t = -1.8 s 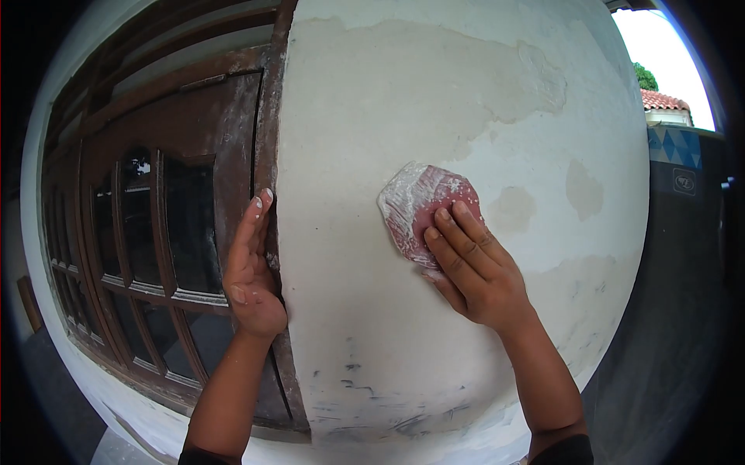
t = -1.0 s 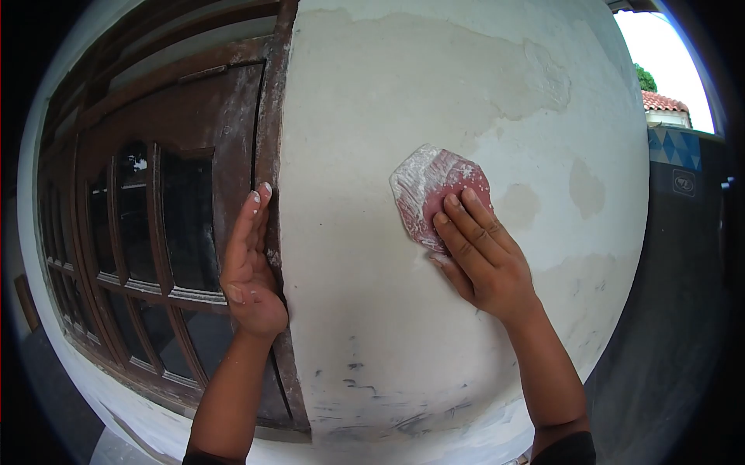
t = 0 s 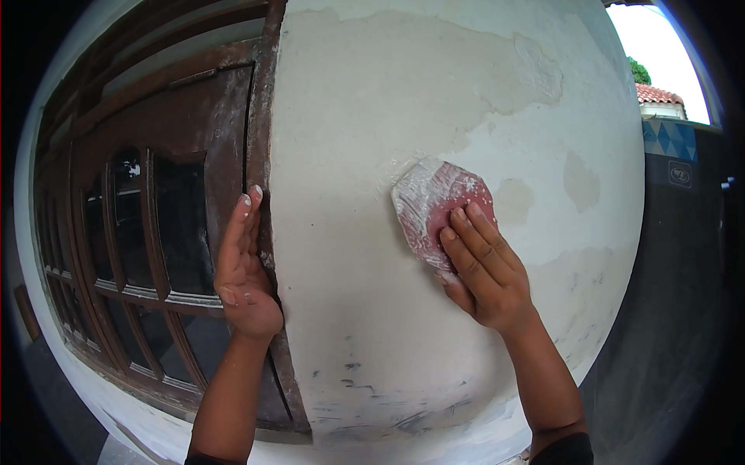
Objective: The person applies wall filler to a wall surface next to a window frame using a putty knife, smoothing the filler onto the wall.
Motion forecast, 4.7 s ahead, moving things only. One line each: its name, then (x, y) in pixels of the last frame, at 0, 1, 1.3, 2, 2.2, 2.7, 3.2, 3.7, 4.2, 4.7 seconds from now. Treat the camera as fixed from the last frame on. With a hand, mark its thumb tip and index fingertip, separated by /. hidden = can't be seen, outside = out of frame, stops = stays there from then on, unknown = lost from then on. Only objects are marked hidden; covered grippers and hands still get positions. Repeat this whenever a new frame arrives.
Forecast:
red plastic putty scraper: (443, 212) (440, 229) (434, 223) (423, 198) (444, 207) (442, 184) (419, 210) (439, 243) (455, 221) (442, 201)
right hand: (444, 271)/(448, 232) (437, 279)/(441, 239) (430, 275)/(436, 234) (420, 259)/(423, 215) (434, 265)/(440, 224) (439, 247)/(444, 204) (427, 271)/(427, 233) (439, 292)/(441, 256) (452, 281)/(459, 243) (441, 263)/(446, 224)

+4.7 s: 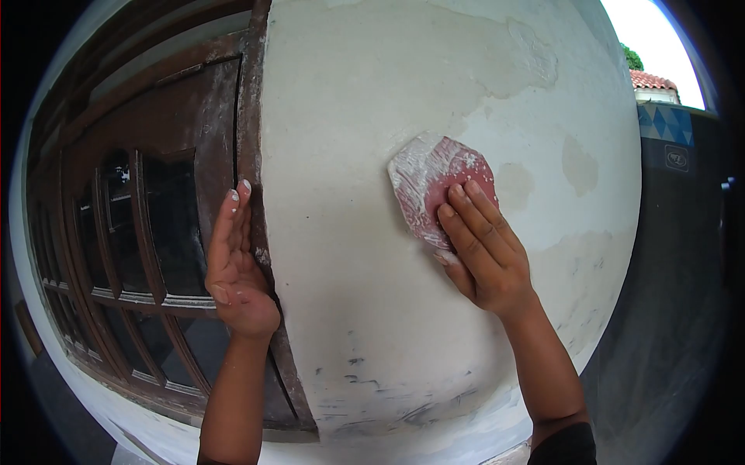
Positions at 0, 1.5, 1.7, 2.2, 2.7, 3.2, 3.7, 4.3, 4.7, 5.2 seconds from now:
red plastic putty scraper: (441, 187) (447, 220) (432, 192) (439, 222) (487, 373) (477, 463) (544, 464) outside outside outside
right hand: (443, 251)/(446, 211) (445, 277)/(447, 239) (436, 256)/(438, 214) (437, 278)/(440, 239) (513, 410)/(508, 384) (499, 464)/(490, 463) (556, 461)/(552, 459) outside outside outside

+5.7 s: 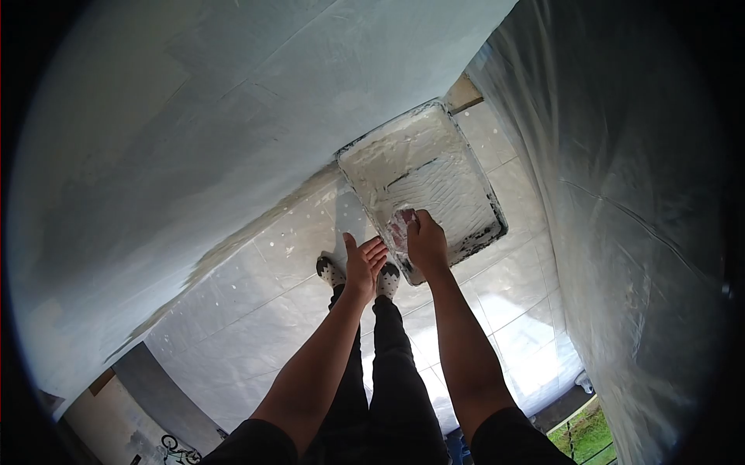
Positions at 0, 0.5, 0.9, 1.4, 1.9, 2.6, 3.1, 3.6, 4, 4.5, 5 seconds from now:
red plastic putty scraper: (404, 231) (415, 232) (410, 237) (408, 236) (411, 233) outside hidden hidden hidden hidden hidden

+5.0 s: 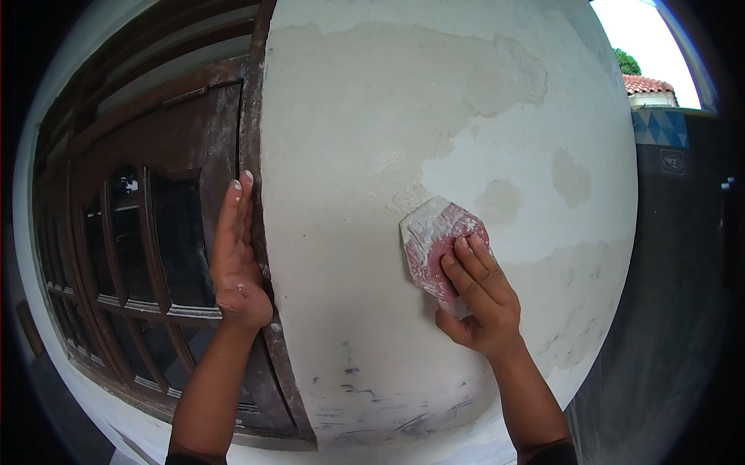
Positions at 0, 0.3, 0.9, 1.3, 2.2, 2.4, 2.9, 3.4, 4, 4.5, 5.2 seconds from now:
red plastic putty scraper: (443, 248) (433, 239) (446, 224) (447, 217) (473, 220) (458, 217) (478, 217) (445, 217) (450, 222) (442, 238) (433, 227)
right hand: (444, 294)/(445, 254) (437, 290)/(435, 250) (446, 280)/(448, 236) (455, 273)/(453, 233) (471, 268)/(472, 225) (463, 266)/(462, 224) (474, 263)/(478, 221) (453, 270)/(455, 227) (453, 275)/(453, 231) (451, 290)/(449, 249) (445, 279)/(441, 235)

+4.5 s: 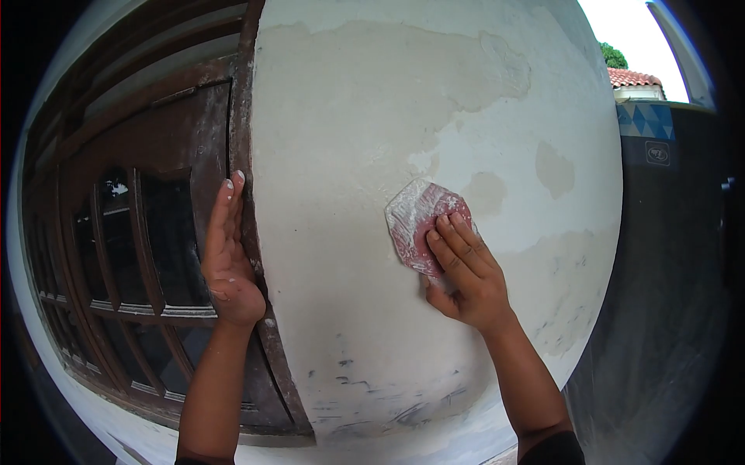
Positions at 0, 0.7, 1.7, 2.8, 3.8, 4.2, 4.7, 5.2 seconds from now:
red plastic putty scraper: (430, 229) (420, 219) (444, 243) (422, 241) (444, 233) (441, 231) (423, 212) (423, 205)
right hand: (440, 279)/(436, 239) (433, 269)/(428, 226) (439, 284)/(442, 245) (428, 281)/(422, 244) (442, 278)/(446, 239) (443, 278)/(444, 239) (430, 265)/(428, 222) (433, 259)/(432, 218)

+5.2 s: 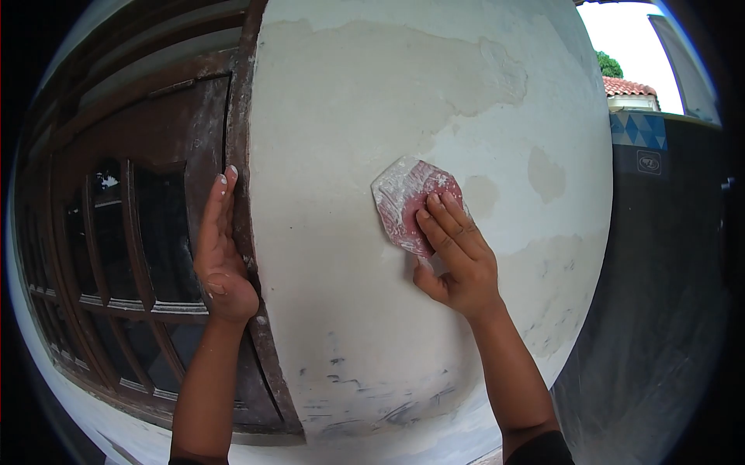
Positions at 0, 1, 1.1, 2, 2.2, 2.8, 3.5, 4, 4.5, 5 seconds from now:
red plastic putty scraper: (418, 206) (408, 227) (423, 247) (486, 357) (487, 396) (551, 453) outside outside stops
right hand: (426, 259)/(427, 219) (412, 275)/(411, 235) (422, 290)/(422, 255) (491, 392)/(495, 360) (508, 414)/(496, 401) (561, 454)/(557, 453) outside outside stops

